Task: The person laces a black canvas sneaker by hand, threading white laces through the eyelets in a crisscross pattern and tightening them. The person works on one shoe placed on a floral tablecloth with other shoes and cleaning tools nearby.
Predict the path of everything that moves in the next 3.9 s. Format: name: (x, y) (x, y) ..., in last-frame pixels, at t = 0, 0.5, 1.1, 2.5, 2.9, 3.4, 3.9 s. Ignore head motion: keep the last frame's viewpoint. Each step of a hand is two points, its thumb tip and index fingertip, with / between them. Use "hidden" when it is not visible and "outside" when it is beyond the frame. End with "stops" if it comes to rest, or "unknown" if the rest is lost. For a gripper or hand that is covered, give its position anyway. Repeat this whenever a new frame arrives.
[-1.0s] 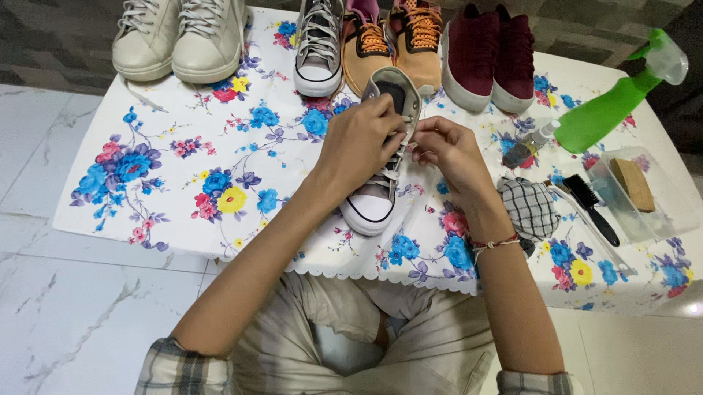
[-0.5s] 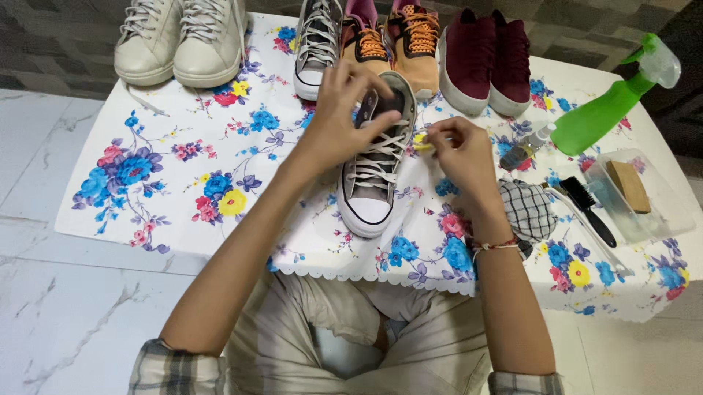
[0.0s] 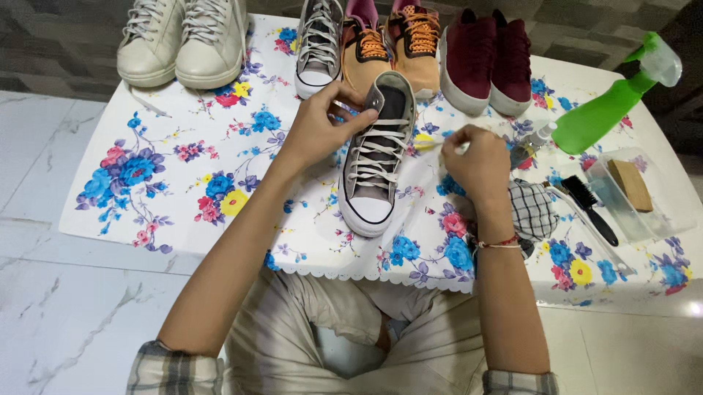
left hand: (376, 116)/(361, 102) (385, 118)/(365, 107) (364, 110)/(360, 111) stops
right hand: (450, 144)/(451, 146) (407, 141)/(409, 131) (417, 137)/(418, 134) (434, 150)/(427, 145) (425, 140)/(422, 132) (436, 127)/(433, 126) (427, 124)/(427, 118)

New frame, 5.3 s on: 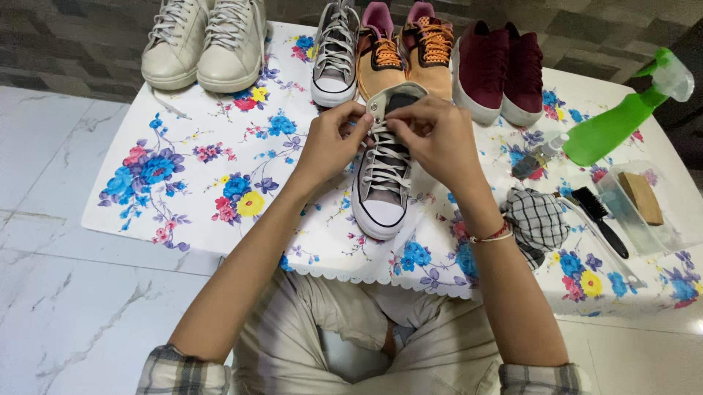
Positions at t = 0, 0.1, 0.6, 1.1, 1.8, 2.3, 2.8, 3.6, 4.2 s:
left hand: (370, 115)/(375, 119) (371, 116)/(375, 119) (366, 116)/(378, 118) (353, 117)/(352, 117) (352, 122)/(350, 121) (375, 119)/(372, 115) (347, 109)/(345, 113) (340, 122)/(342, 118) (380, 173)/(369, 151)
right hand: (390, 124)/(387, 115) (394, 120)/(392, 114) (384, 121)/(386, 120) (415, 121)/(433, 112) (435, 118)/(432, 119) (419, 127)/(421, 121) (436, 131)/(436, 131) (447, 141)/(448, 142) (392, 177)/(404, 172)

